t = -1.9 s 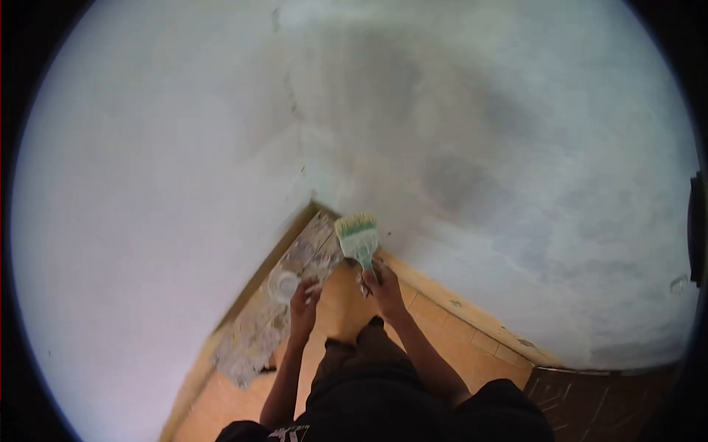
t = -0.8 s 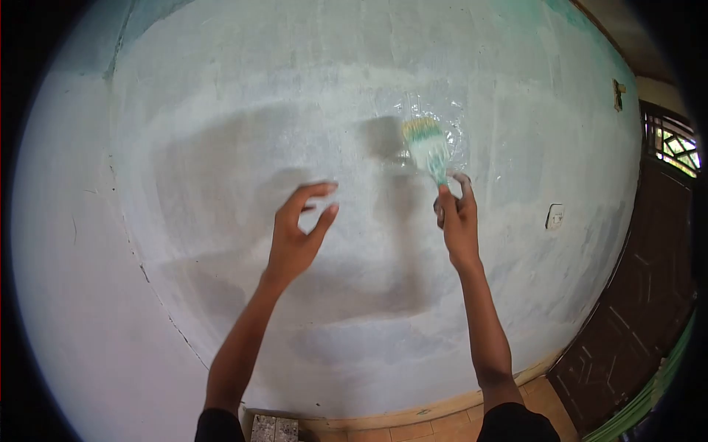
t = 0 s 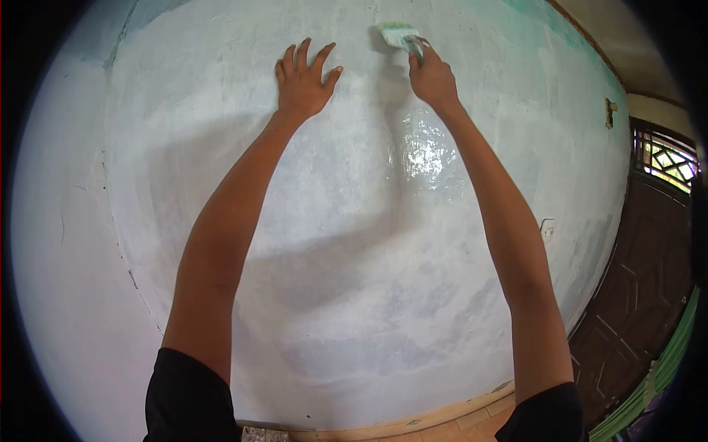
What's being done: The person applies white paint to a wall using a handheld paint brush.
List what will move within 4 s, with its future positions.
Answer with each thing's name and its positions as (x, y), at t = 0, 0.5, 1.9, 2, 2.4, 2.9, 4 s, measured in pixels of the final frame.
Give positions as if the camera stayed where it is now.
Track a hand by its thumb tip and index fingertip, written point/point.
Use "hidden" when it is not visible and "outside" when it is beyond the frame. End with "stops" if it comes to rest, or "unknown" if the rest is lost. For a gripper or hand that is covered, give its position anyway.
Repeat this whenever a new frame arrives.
green paint brush: (404, 39) (390, 39) (397, 32) (392, 29) (394, 91) (393, 46) (392, 90)
left hand: (337, 70)/(331, 45) (342, 73)/(327, 44) (311, 63)/(324, 39) (312, 60)/(324, 34) (311, 60)/(323, 30) (322, 52)/(323, 32) (330, 64)/(322, 31)
right hand: (411, 55)/(415, 40) (391, 51)/(388, 62) (415, 44)/(420, 37) (411, 37)/(414, 28) (409, 104)/(415, 101) (411, 56)/(409, 49) (411, 108)/(402, 93)

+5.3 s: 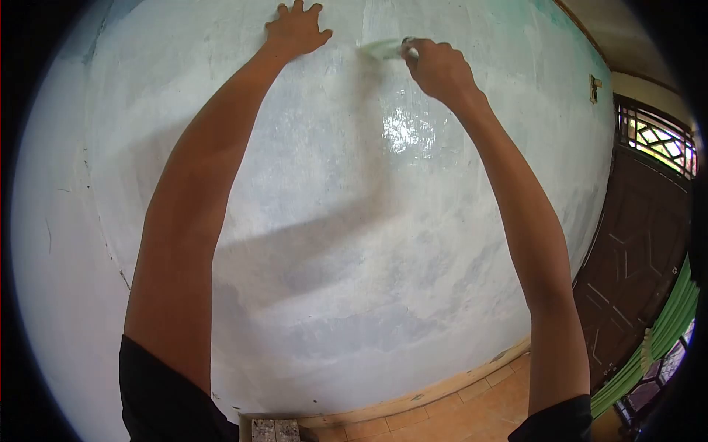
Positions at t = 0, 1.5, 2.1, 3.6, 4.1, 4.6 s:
green paint brush: (393, 50) (413, 16) (416, 25) (435, 13) (432, 26) (428, 42)
left hand: (329, 35)/(316, 5) (321, 34)/(328, 3) (322, 32)/(329, 5) (332, 28)/outside stops
right hand: (413, 56)/(408, 53) (424, 25)/(424, 14) (428, 39)/(427, 25) (449, 26)/(448, 14) (445, 38)/(445, 23) (443, 49)/(440, 39)

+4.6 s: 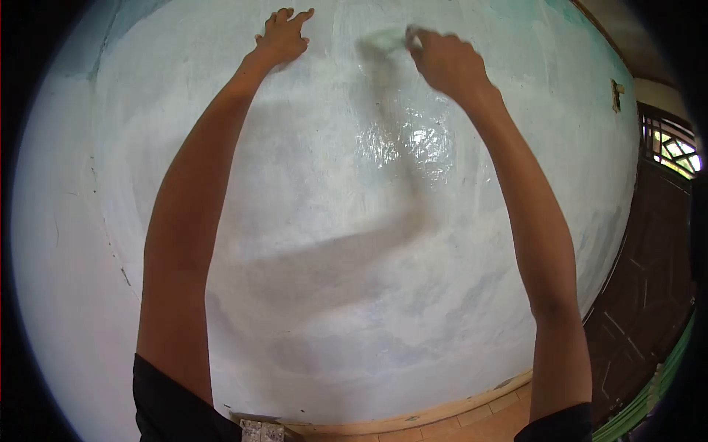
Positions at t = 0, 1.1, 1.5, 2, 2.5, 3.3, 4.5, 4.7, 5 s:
green paint brush: (395, 41) (427, 27) (429, 27) (425, 26) (438, 27) (415, 14) (405, 42) (401, 65) (404, 34)
left hand: (301, 37)/(309, 8) (302, 38)/(309, 13) (311, 34)/(310, 13) (320, 33)/(310, 10) (322, 36)/(311, 12) (309, 32)/(309, 12) (296, 57)/(303, 34) stops
right hand: (412, 46)/(410, 35) (446, 33)/(444, 25) (445, 31)/(445, 25) (439, 33)/(440, 26) (452, 36)/(450, 29) (431, 18)/(423, 5) (423, 52)/(417, 41) (420, 73)/(418, 60) (418, 40)/(429, 33)

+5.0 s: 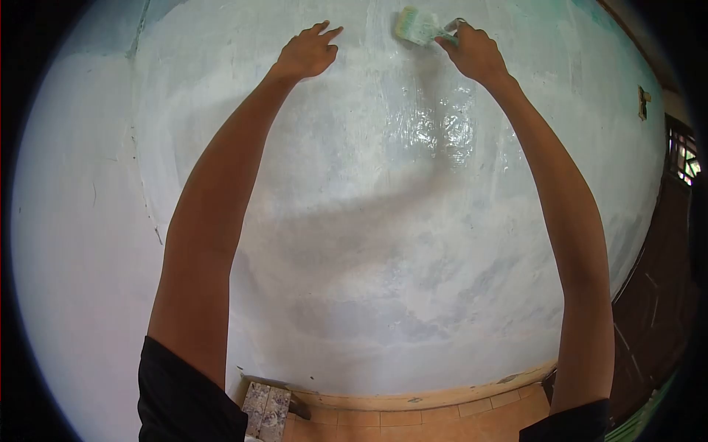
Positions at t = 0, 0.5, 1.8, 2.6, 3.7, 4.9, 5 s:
green paint brush: (428, 30) outside (349, 1) (342, 27) (335, 23) (337, 12) (336, 13)
left hand: (329, 46)/(337, 27) (301, 29)/(303, 13) (297, 36)/(299, 18) (297, 39)/(294, 20) (298, 41)/(294, 19) (296, 46)/(298, 24) (293, 49)/(295, 27)
right hand: (440, 36)/(451, 29) outside outside/(378, 2) (355, 37)/(359, 28) (347, 29)/(353, 19) (347, 22)/(351, 10) (346, 22)/(352, 11)

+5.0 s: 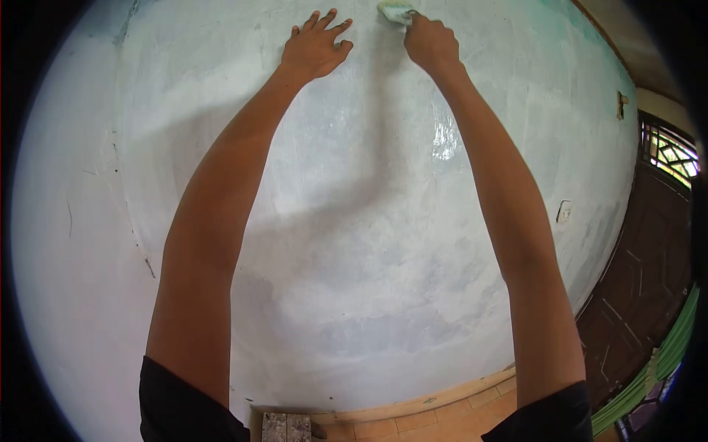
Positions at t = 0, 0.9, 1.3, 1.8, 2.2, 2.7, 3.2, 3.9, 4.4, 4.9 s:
green paint brush: (399, 14) (387, 104) (374, 61) (359, 52) (347, 65) (361, 68) (376, 84) (365, 45) (350, 61) (354, 17)
right hand: (412, 27)/(414, 16) (398, 130)/(397, 109) (388, 87)/(385, 65) (370, 78)/(370, 56) (360, 92)/(355, 67) (369, 94)/(372, 74) (379, 114)/(382, 92) (378, 65)/(375, 45) (361, 87)/(357, 65) (356, 25)/(371, 22)

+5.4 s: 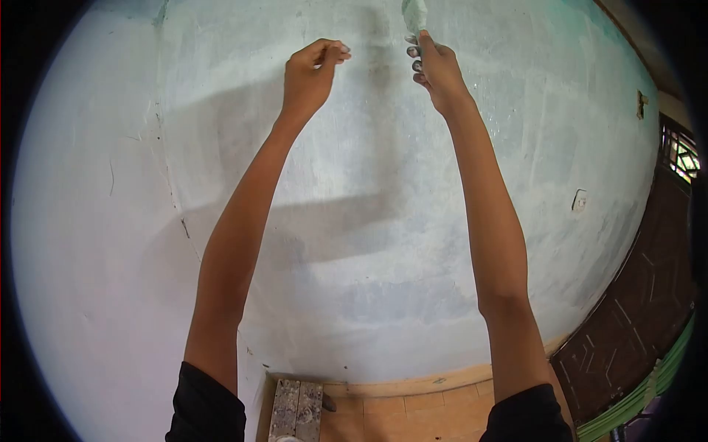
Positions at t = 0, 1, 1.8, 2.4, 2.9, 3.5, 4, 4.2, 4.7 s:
green paint brush: (416, 19) (387, 296) (369, 368) (343, 399) (311, 431) (295, 439) outside stops
left hand: (337, 47)/(346, 51) (336, 316)/(338, 319) (327, 394)/(335, 398) (329, 434)/(336, 432) outside outside outside outside outside
right hand: (421, 33)/(406, 45) (398, 313)/(378, 327) (386, 373)/(373, 389) (358, 399)/(356, 414) (323, 430)/outside (306, 439)/outside outside/(287, 436) outside/(288, 439) outside

